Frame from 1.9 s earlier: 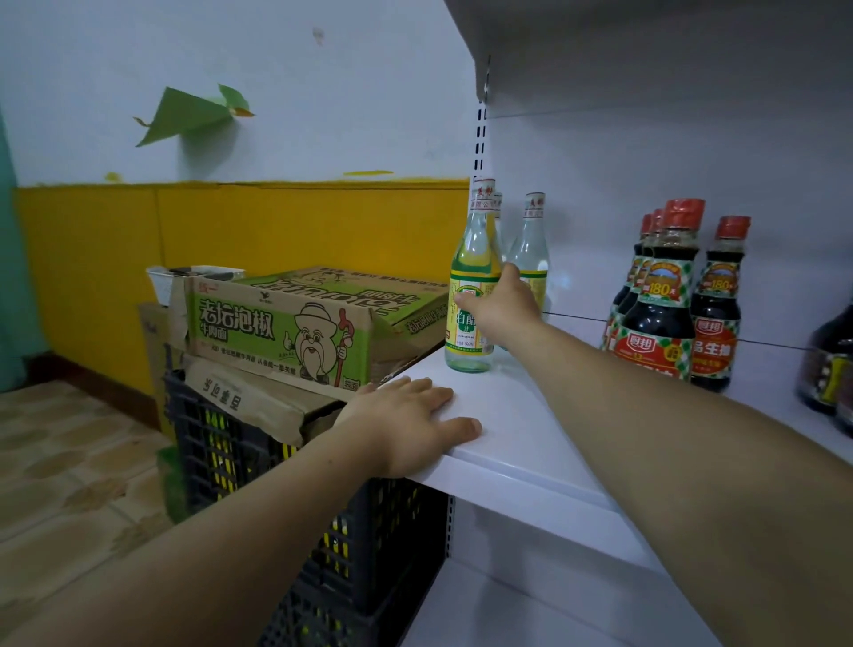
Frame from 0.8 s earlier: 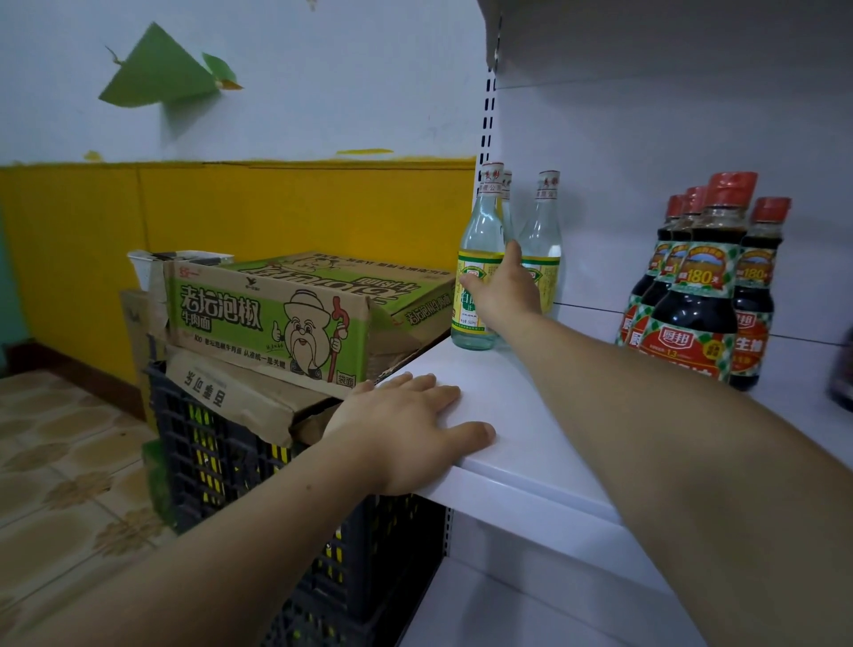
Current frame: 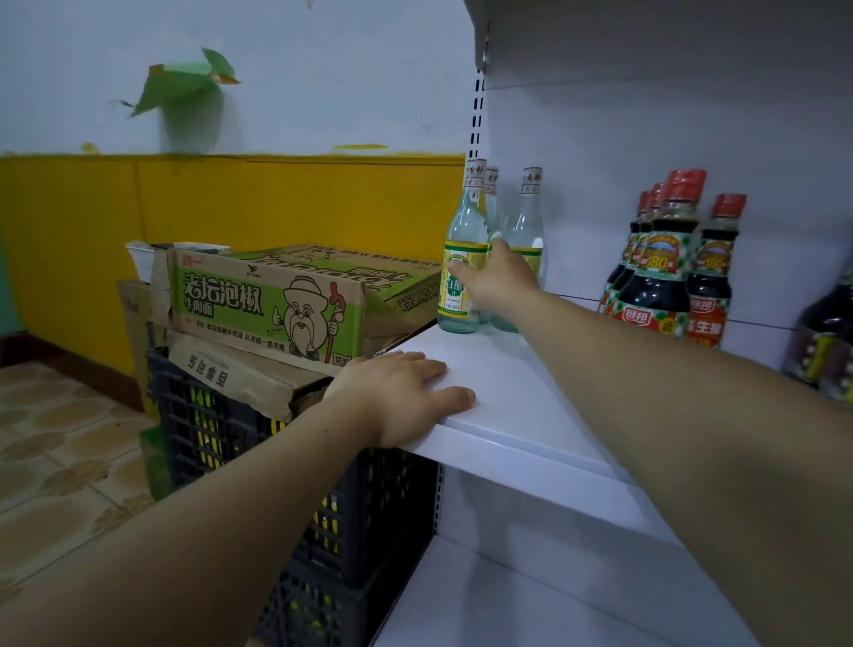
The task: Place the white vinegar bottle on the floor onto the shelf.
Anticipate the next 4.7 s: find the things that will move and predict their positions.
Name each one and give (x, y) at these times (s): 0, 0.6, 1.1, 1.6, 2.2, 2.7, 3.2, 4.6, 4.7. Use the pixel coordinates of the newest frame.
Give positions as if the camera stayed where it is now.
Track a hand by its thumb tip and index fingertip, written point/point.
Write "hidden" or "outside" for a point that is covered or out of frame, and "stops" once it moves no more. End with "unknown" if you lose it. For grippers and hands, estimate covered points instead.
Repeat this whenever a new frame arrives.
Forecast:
left hand: (471, 389)/(451, 359) outside/(252, 535) outside outside outside outside unknown
right hand: (448, 259)/(483, 249) (272, 442)/(333, 362) outside outside outside outside outside unknown

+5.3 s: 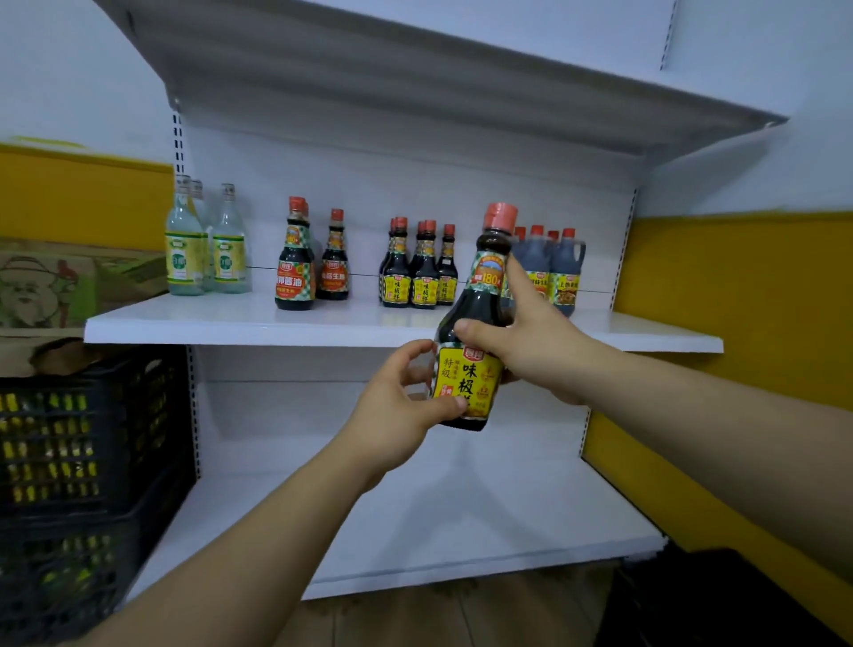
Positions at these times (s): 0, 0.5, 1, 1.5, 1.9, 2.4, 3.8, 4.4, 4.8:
yellow-label soy sauce bottle: (476, 327) (495, 262) (485, 277) (462, 273) (453, 271) stops
left hand: (464, 400)/(440, 341) (487, 307)/(462, 277) (460, 323)/(440, 313) (463, 322)/(441, 313) (468, 321)/(442, 312) (466, 319)/(442, 311) (454, 333)/(433, 313) outside/(106, 602) outside
right hand: (453, 324)/(478, 249) (486, 264)/(509, 210) (480, 277)/(493, 235) (459, 272)/(466, 256) (449, 272)/(455, 259) (435, 274)/(469, 252) (450, 299)/(464, 275) (208, 517)/(236, 445) outside

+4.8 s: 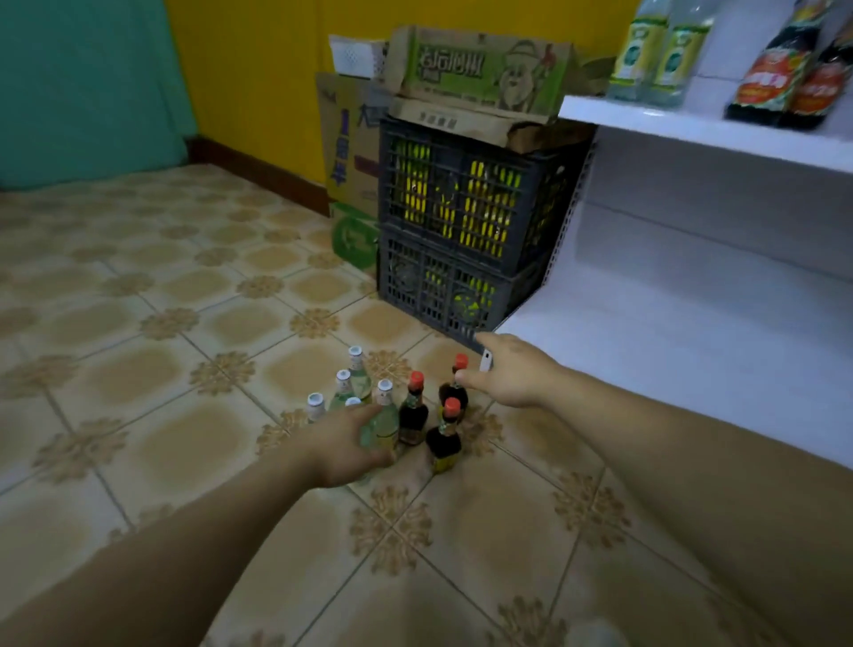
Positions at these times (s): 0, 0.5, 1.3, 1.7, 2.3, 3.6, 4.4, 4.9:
yellow-label soy sauce bottle: (445, 439) (441, 439) (471, 329) (585, 206) outside outside outside outside
left hand: (399, 449)/(382, 394) (435, 457)/(415, 425) (460, 408)/(441, 338) (556, 311)/(538, 233) outside outside outside outside
right hand: (451, 370)/(475, 327) (437, 424)/(441, 385) (469, 266)/(511, 222) (594, 165)/(658, 67) outside outside outside outside

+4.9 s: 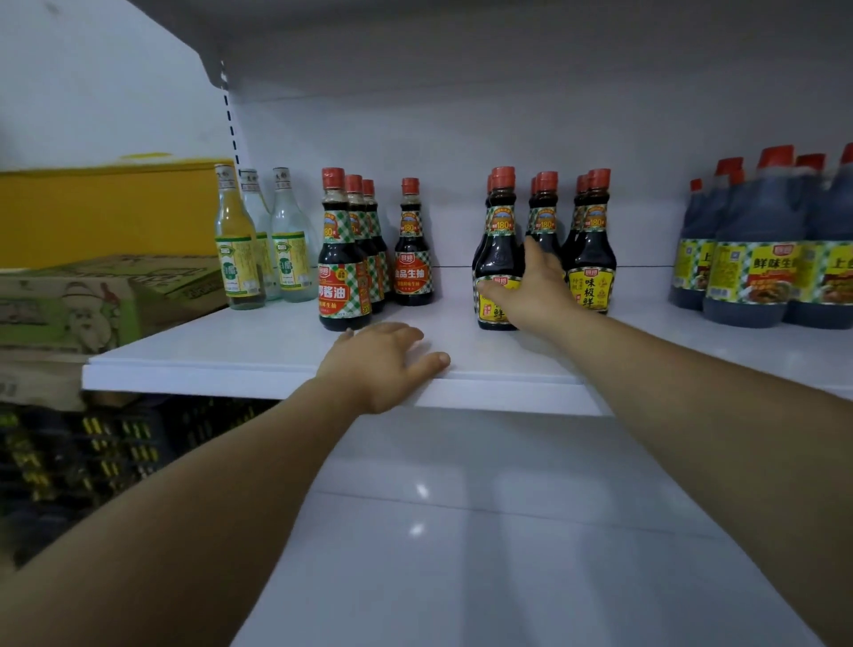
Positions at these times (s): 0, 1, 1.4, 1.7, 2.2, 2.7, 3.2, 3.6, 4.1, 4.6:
clear white vinegar bottle: outside outside outside outside hidden hidden hidden hidden outside (187, 253)

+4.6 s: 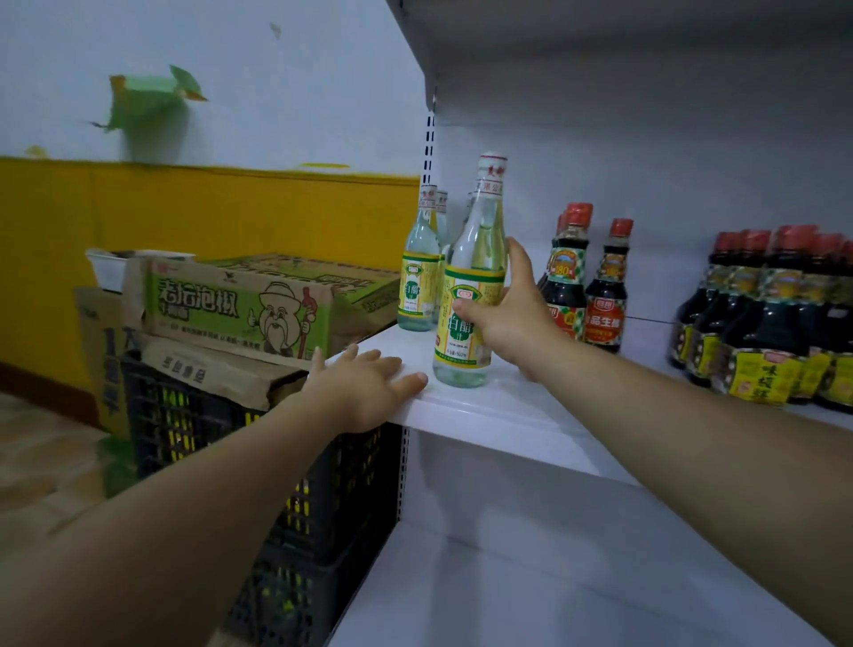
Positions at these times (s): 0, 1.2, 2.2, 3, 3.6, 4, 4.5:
clear white vinegar bottle: (472, 280) (457, 268) (456, 270) hidden hidden hidden hidden
left hand: (423, 371)/(403, 356) (420, 376)/(407, 350) (422, 377)/(407, 352) outside outside outside outside
right hand: (455, 302)/(499, 236) (442, 287)/(483, 243) (436, 282)/(472, 253) outside outside outside outside

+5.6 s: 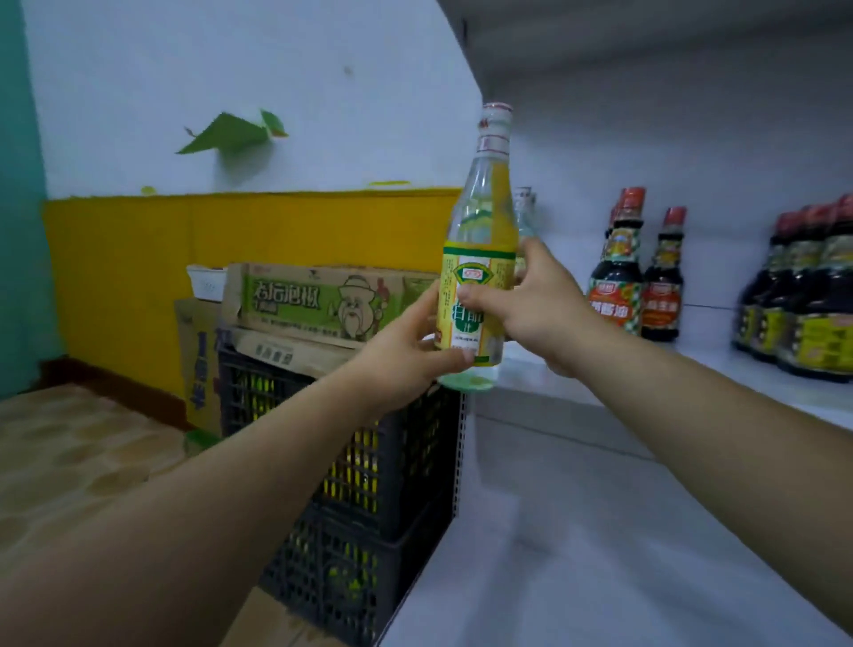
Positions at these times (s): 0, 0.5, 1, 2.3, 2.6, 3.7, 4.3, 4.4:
clear white vinegar bottle: (478, 260) (513, 256) (474, 257) (475, 257) (476, 252) hidden hidden hidden
left hand: (477, 360)/(463, 284) (480, 336)/(460, 340) (478, 340)/(461, 331) (480, 340)/(464, 329) (458, 359)/(443, 328) outside outside outside
right hand: (455, 290)/(484, 251) (494, 268)/(519, 248) (457, 268)/(492, 246) (459, 266)/(494, 248) (437, 298)/(467, 264) outside outside outside

